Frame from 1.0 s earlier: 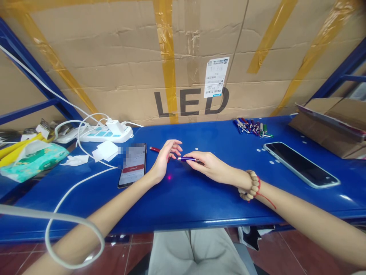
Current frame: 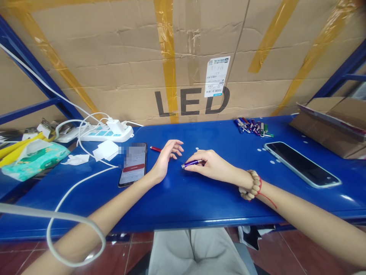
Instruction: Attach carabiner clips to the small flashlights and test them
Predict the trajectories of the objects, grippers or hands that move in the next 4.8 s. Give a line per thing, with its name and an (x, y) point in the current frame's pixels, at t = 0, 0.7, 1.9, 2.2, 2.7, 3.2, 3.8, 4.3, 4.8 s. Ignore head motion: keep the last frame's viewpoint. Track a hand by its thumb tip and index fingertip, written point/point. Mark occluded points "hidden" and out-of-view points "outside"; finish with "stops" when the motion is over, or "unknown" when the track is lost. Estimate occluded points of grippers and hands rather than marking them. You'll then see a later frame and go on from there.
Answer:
purple mini flashlight: (192, 163) (191, 164) (192, 162) (191, 160) (199, 147) (218, 135) (238, 123) stops
red mini flashlight: (157, 150) (157, 150) (157, 150) (157, 150) (159, 151) (174, 152) (186, 153) (194, 155) (193, 157)
red carabiner clip with end cap: hidden hidden hidden hidden (168, 156) (182, 158) hidden hidden hidden
left hand: (174, 141)/(182, 145) (173, 141)/(183, 145) (176, 142)/(185, 147) (177, 143)/(187, 149) (153, 148)/(162, 145) (170, 151)/(175, 152) (185, 154)/(189, 153) (190, 157)/(189, 152) (180, 146)/(190, 145)
right hand: (184, 169)/(183, 167) (185, 171)/(181, 168) (186, 165)/(182, 167) (185, 164)/(183, 162) (198, 146)/(195, 144) unknown

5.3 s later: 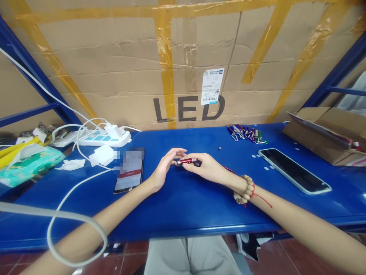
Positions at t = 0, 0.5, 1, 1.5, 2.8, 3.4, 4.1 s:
red mini flashlight: (186, 161) (186, 159) (179, 148) (180, 152) (182, 156) (185, 164) (165, 148)
silver button battery: (220, 148) (220, 148) (218, 134) (216, 125) hidden hidden hidden
silver button battery: hidden hidden (201, 166) (201, 166) (203, 165) (197, 163) (180, 164)
left hand: (176, 150)/(187, 152) (184, 154)/(187, 153) (177, 149)/(182, 148) (182, 156)/(185, 150) (183, 158)/(181, 156) (189, 168)/(194, 165) (172, 147)/(174, 144)
right hand: (183, 164)/(177, 162) (184, 162)/(180, 158) (218, 129)/(218, 126) (216, 127)/(215, 125) (204, 175)/(203, 171) (198, 165)/(197, 163) (181, 167)/(179, 165)

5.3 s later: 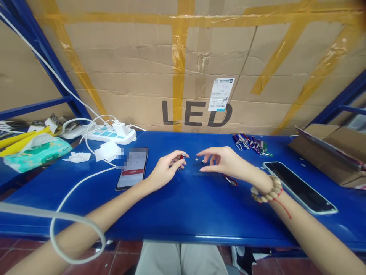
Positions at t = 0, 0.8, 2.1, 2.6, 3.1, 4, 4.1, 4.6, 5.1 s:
red mini flashlight: (179, 157) (185, 162) (186, 169) (188, 164) (192, 167) (187, 165) (186, 166) (183, 169) (181, 167)
left hand: (185, 160)/(189, 159) (190, 166)/(194, 164) (187, 170)/(194, 172) (193, 166)/(196, 163) (193, 164)/(198, 164) (191, 167)/(196, 162) (190, 165)/(196, 161) (189, 161)/(189, 161) (191, 166)/(189, 170)
right hand: (200, 171)/(196, 158) (202, 155)/(203, 155) (213, 168)/(216, 171) (192, 167)/(196, 162) (195, 170)/(197, 169) (194, 175)/(188, 171) (195, 173)/(189, 167) (194, 167)/(188, 157) (192, 174)/(188, 173)

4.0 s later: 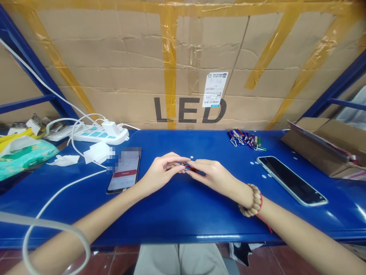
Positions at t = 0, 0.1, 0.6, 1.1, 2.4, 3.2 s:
left hand: (185, 166)/(190, 161) (184, 163)/(190, 159) (183, 160)/(183, 160) (185, 165)/(183, 169) (189, 168)/(180, 144) (181, 164)/(181, 163)
right hand: (189, 173)/(183, 169) (189, 171)/(183, 166) (188, 166)/(182, 156) (187, 173)/(182, 172) (194, 162)/(191, 158) (194, 158)/(193, 159)

